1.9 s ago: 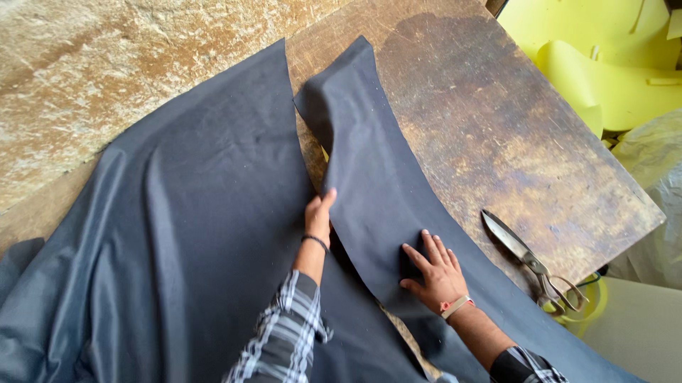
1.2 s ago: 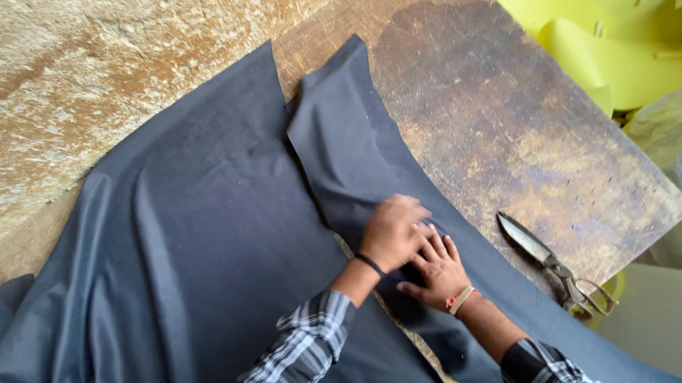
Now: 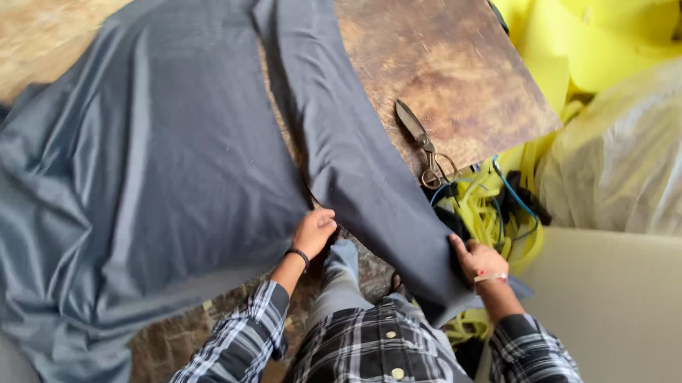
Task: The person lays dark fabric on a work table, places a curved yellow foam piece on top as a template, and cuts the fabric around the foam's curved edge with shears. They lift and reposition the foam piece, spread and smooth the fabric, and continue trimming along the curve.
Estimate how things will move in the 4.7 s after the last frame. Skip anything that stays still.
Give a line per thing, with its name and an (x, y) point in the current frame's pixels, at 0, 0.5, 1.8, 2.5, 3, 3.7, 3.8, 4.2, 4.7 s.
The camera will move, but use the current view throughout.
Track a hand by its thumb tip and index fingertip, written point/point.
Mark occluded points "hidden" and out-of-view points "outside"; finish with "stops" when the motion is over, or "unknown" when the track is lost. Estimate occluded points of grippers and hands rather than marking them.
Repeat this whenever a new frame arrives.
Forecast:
curved dark grey fabric piece: (357, 170) (294, 154) outside outside outside stops
left hand: (334, 224)/(333, 214) (336, 262)/(327, 248) (69, 326)/(78, 330) outside/(13, 370) (22, 376)/outside (133, 316)/(133, 311) (142, 334)/(138, 330) outside outside
right hand: (452, 238)/(465, 256) (437, 205)/(450, 206) (48, 289)/(95, 268) outside (116, 255)/(122, 249) (218, 238)/(222, 241) (209, 252)/(215, 255) (197, 321)/(204, 320) (249, 344)/(255, 343)

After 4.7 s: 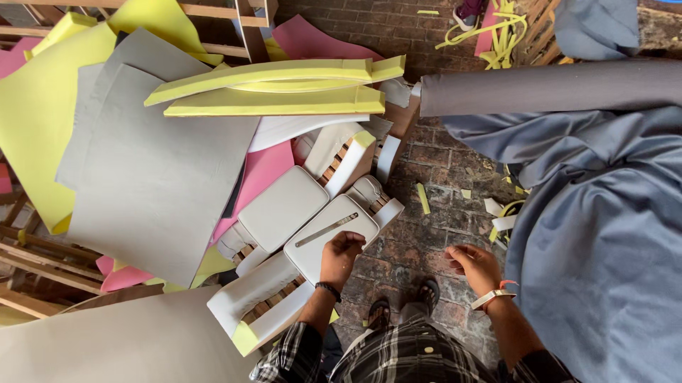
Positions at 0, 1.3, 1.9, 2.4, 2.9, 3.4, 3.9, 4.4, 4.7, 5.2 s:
curved yellow foam piece: (261, 74) (261, 74) (288, 82) (267, 77) (283, 65) (257, 145) (262, 301) outside outside (305, 284)
left hand: (358, 246)/(361, 240) (352, 175)/(353, 174) (365, 183)/(363, 185) (369, 183)/(365, 184) (351, 172)/(348, 173) (301, 200)/(296, 208) (284, 328)/(292, 315) outside/(335, 378) outside (331, 379)/(324, 368)
right hand: (452, 249)/(446, 251) (385, 117)/(384, 120) (362, 105)/(370, 110) (357, 86)/(359, 97) (359, 101)/(351, 88) (387, 88)/(370, 92) (280, 175)/(274, 184) outside outside (224, 366)/(219, 367)

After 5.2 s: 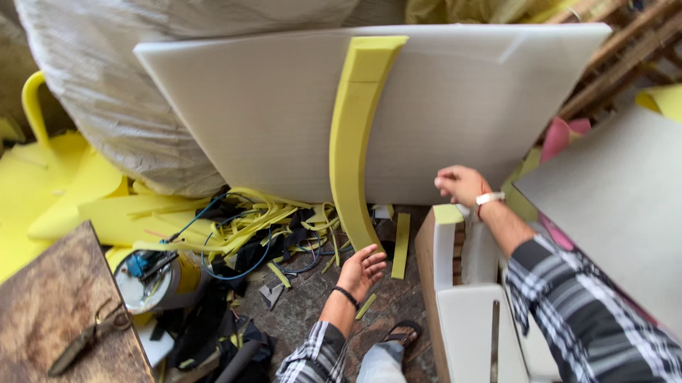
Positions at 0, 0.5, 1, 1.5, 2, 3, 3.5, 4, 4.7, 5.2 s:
curved yellow foam piece: outside outside outside outside outside outside (548, 352) (535, 270) (368, 212) (363, 173)
left hand: (367, 247)/(376, 246) (471, 255)/(477, 259) (555, 359)/(553, 365) outside outside (574, 367)/(567, 365) (464, 298)/(476, 321) (382, 297)/(396, 299) (288, 259)/(300, 254) (265, 265)/(276, 260)
right hand: (438, 182)/(438, 176) outside outside outside outside outside unknown

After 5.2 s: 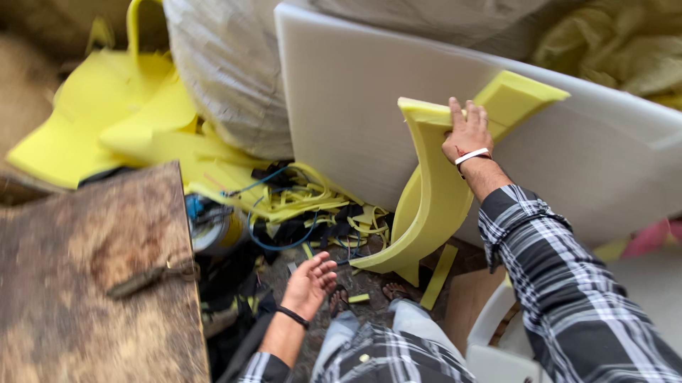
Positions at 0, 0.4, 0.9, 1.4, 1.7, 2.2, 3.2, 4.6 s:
large metal shears: (155, 274) (155, 274) (155, 274) (155, 274) (155, 274) (165, 265) (92, 306) (76, 341)
curved yellow foam piece: (439, 202) (453, 178) (389, 254) hidden hidden hidden hidden hidden
left hand: (315, 257)/(325, 255) (305, 298)/(312, 289) (279, 335)/(281, 322) (242, 375)/(242, 364) (238, 363)/(240, 362) (258, 366)/(261, 382) (257, 250)/(252, 252) (228, 375)/(226, 375)
right hand: (453, 136)/(454, 100) (441, 121)/(457, 90) (325, 254)/(318, 246) (265, 283)/(261, 275) (225, 262)/(219, 251) (219, 255)/(197, 244) (137, 323)/(151, 315) (152, 313)/(148, 310)

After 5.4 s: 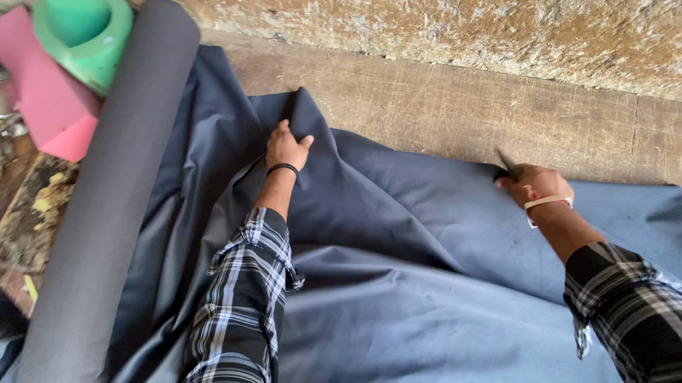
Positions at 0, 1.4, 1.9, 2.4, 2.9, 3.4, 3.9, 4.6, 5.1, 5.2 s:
large dark grey fabric sheet: (384, 266) (402, 217) (395, 207) (397, 225) (394, 234) (381, 233) (329, 234) (391, 249) (403, 275) (411, 284)
large metal shears: (514, 172) (522, 139) (421, 253) (387, 350) (400, 372) (341, 376) (305, 353) (321, 370) (317, 377) (313, 376)
left hand: (311, 138)/(288, 122) (317, 106)/(300, 84) (320, 216)/(299, 193) (346, 360)/(321, 320) (314, 370)/(302, 351) (271, 313)/(251, 298) (261, 327)/(255, 310) (241, 303)/(238, 313) (185, 309)/(191, 311) (176, 309)/(182, 312)
right hand: (495, 184)/(511, 178) (508, 156)/(528, 134) (421, 257)/(424, 227) (383, 335)/(388, 283) (395, 351)/(401, 300) (356, 360)/(362, 317) (332, 328)/(340, 313) (351, 352)/(360, 340) (339, 355)/(348, 339) (341, 352)/(345, 344)

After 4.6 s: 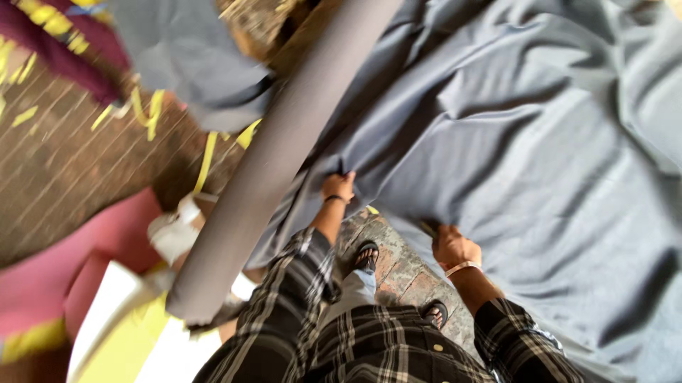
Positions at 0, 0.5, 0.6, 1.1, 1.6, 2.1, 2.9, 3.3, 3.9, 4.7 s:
large dark grey fabric sheet: (522, 160) (547, 171) (554, 178) (559, 186) (554, 174) (552, 181) (575, 185) (575, 185) (615, 187) (636, 247)
large metal shears: (432, 230) (434, 230) (428, 230) (437, 236) (432, 236) (437, 237) (453, 197) (404, 110) (420, 109) (420, 109)
left hand: (359, 166)/(343, 178) (317, 149)/(317, 155) (311, 145)/(311, 152) (304, 144)/(304, 152) (308, 144)/(309, 152) (301, 133)/(300, 139) (419, 211)/(419, 206) (378, 131)/(375, 114) (486, 258)/(498, 235) (524, 298)/(523, 278)
right hand: (434, 240)/(443, 236) (424, 239)/(435, 230) (425, 237)/(429, 234) (433, 242)/(439, 239) (432, 243)/(437, 235) (434, 244)/(439, 248) (440, 169)/(441, 180) (488, 238)/(487, 237) (554, 360)/(551, 359) outside

